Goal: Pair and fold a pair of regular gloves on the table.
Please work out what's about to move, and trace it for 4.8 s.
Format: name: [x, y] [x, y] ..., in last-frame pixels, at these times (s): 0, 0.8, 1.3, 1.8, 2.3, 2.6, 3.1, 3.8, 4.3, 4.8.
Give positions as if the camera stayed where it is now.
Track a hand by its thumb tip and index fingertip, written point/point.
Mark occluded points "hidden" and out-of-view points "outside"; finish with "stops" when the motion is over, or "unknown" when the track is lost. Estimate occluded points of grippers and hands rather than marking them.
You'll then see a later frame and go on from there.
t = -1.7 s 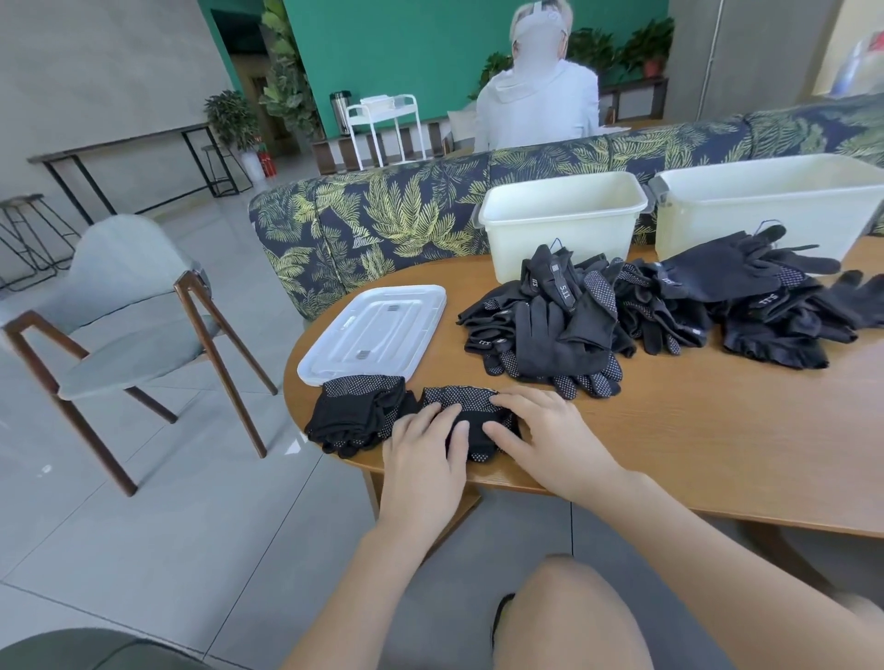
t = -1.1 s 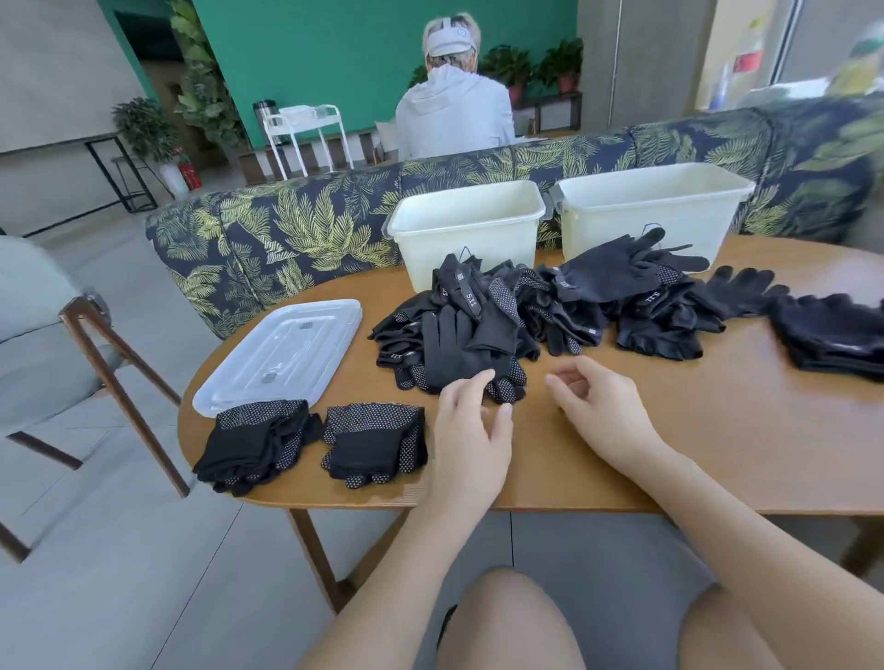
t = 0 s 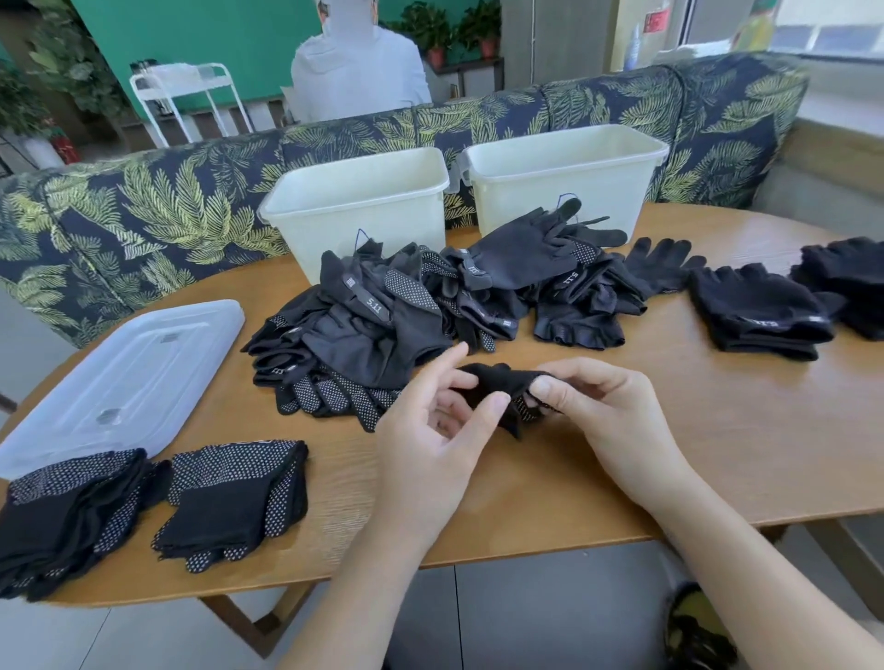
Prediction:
black non-slip glove with white dots: [500, 391] [513, 390] [497, 429] [507, 467] [525, 457] [537, 432] [531, 435] [534, 445] stops
left hand: [499, 395]/[468, 344] [488, 394]/[459, 348] [456, 415]/[446, 371] [468, 483]/[478, 469] [502, 478]/[500, 451] [528, 464]/[528, 447] [524, 447]/[506, 396] [416, 375]/[408, 365] [394, 354]/[395, 351] [419, 357]/[393, 319]
right hand: [535, 387]/[527, 388] [556, 373]/[545, 375] [568, 403]/[559, 376] [552, 405]/[561, 382] [544, 388]/[557, 383] [542, 351]/[553, 351] [529, 425]/[524, 391] [472, 365]/[469, 343] [424, 340]/[422, 333] [431, 326]/[426, 326]

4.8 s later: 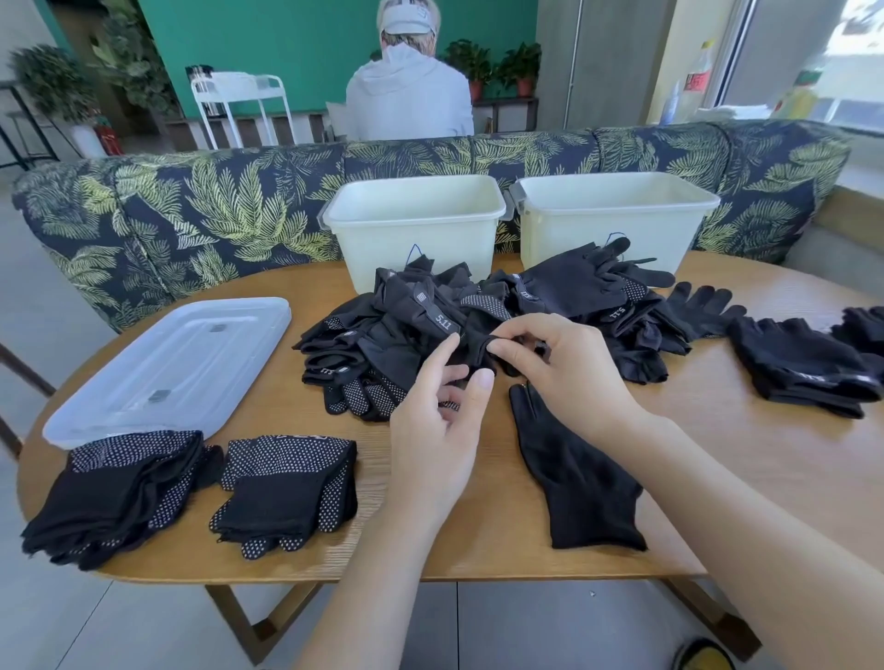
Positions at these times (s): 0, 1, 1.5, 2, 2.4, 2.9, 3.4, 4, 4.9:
black non-slip glove with white dots: [482, 329] [504, 336] [535, 339] [598, 339] [669, 368] [694, 394] [654, 365] [656, 348] [608, 432]
dark grey fingerless glove: [423, 304] [407, 298] [405, 314] stops
left hand: [486, 371]/[458, 332] [452, 297]/[441, 308] [495, 338]/[503, 311] [575, 301]/[581, 257] [669, 299]/[706, 264] [683, 291]/[714, 262] [647, 282]/[674, 264] [624, 341]/[605, 337] [592, 499]/[607, 484]
right hand: [496, 343]/[491, 342] [542, 354]/[537, 351] [572, 298]/[568, 303] [648, 252]/[641, 266] [732, 235]/[719, 249] [793, 249]/[739, 259] [810, 222]/[770, 264] [759, 302]/[640, 316] [656, 335]/[596, 361]

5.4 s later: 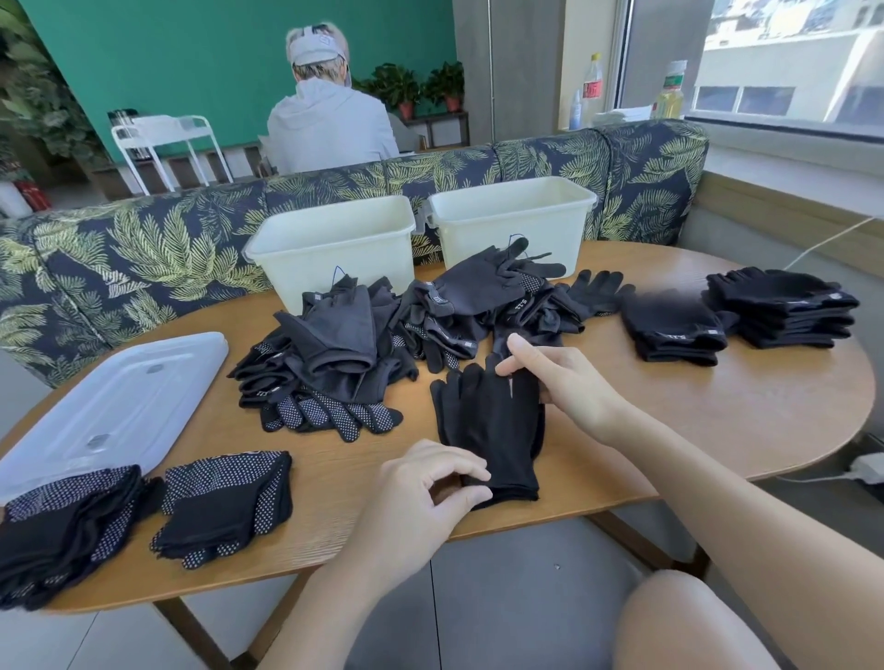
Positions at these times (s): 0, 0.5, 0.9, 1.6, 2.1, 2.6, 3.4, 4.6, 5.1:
left hand: [485, 489]/[489, 478] [484, 494]/[485, 481] [491, 504]/[490, 489] [491, 499]/[484, 495] [456, 384]/[464, 380] [427, 399]/[445, 391] [448, 381]/[458, 366] [448, 365]/[459, 353] [470, 352]/[485, 367]
right hand: [514, 334]/[496, 372] [515, 377]/[515, 377] [531, 387]/[529, 382] [531, 389]/[534, 390] [480, 447]/[483, 401] [480, 448]/[482, 398] [484, 440]/[483, 394] stops

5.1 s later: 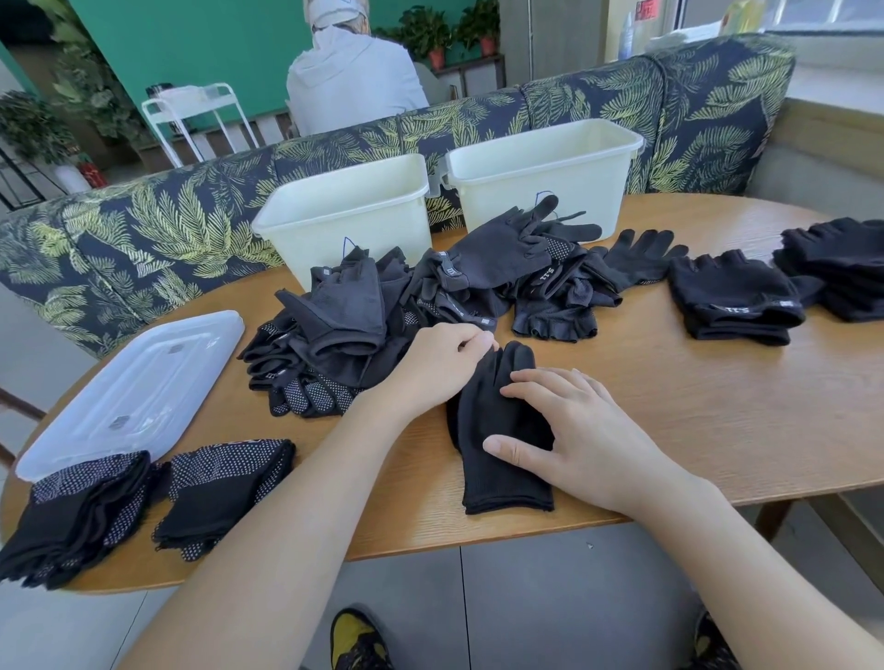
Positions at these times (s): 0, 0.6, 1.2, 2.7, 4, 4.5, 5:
black non-slip glove with white dots: [500, 434] [500, 434] [500, 434] [500, 434] [500, 434] [507, 444] [511, 457]
black non-slip glove with white dots: [500, 426] [500, 426] [498, 426] [517, 429] [503, 449] [502, 444] [501, 453]
left hand: [484, 331]/[503, 348] [481, 354]/[494, 344] [458, 364]/[460, 341] [485, 381]/[493, 362] [512, 571]/[496, 496] [506, 518]/[500, 486] [483, 454]/[489, 455]
right hand: [495, 439]/[500, 386] [493, 439]/[500, 389] [494, 430]/[499, 381] [508, 352]/[506, 321] [528, 551]/[518, 502] [544, 519]/[541, 504] [538, 480]/[541, 479]

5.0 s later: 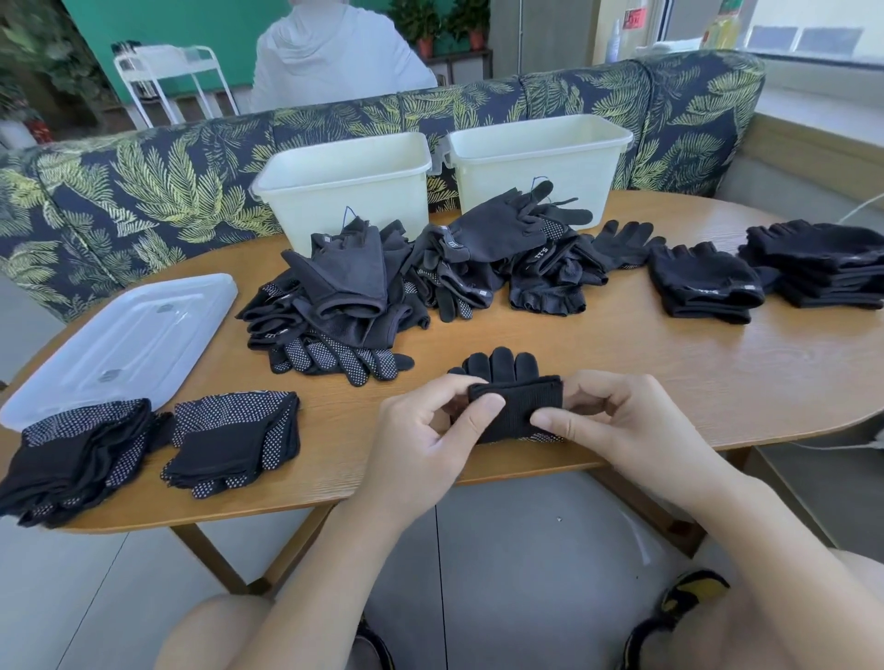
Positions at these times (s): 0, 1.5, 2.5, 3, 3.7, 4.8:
black non-slip glove with white dots: [511, 406] [495, 392] [560, 393] [546, 387] [434, 399] [219, 421]
black non-slip glove with white dots: [508, 395] [495, 385] [561, 398] [546, 391] [434, 404] [218, 426]
left hand: [493, 394]/[498, 396] [475, 373]/[490, 367] [536, 406]/[546, 407] [536, 374]/[548, 355] [415, 400]/[417, 354] [177, 422]/[179, 386]
right hand: [541, 419]/[542, 419] [511, 424]/[500, 402] [572, 384]/[583, 379] [568, 370]/[566, 363] [469, 385]/[456, 376] [223, 410]/[234, 412]

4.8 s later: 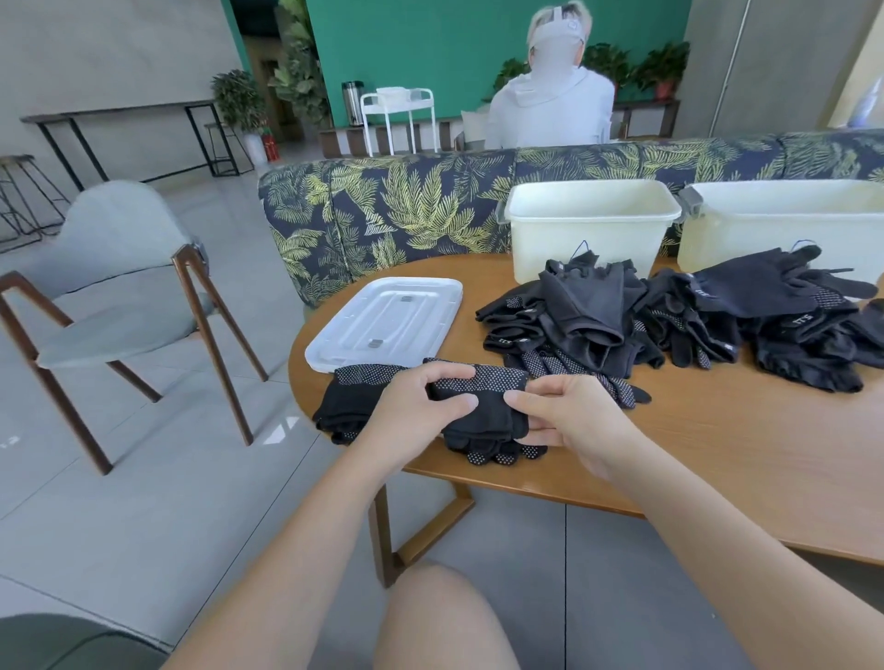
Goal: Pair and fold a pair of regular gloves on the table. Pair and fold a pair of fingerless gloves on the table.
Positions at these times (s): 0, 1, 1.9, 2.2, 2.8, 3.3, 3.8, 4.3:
black non-slip glove with white dots: [481, 405] [496, 414] [480, 416] stops
black non-slip glove with white dots: [481, 409] [496, 419] [480, 420] stops
dark grey fingerless glove: [586, 303] [586, 303] [586, 303] [586, 303] [589, 301] [663, 352] [723, 430] [718, 437]
left hand: [475, 397]/[480, 368] [484, 407]/[478, 377] [635, 365]/[628, 335] [647, 335]/[620, 309] [651, 340]/[606, 306] [715, 405]/[683, 358] [804, 459]/[780, 420] [725, 439]/[711, 446]
right hand: [508, 397]/[511, 401] [506, 415]/[508, 380] [679, 399]/[671, 384] [723, 414]/[714, 394] [720, 407]/[713, 393] [756, 398]/[750, 384] [780, 438]/[767, 408] [763, 457]/[734, 419]

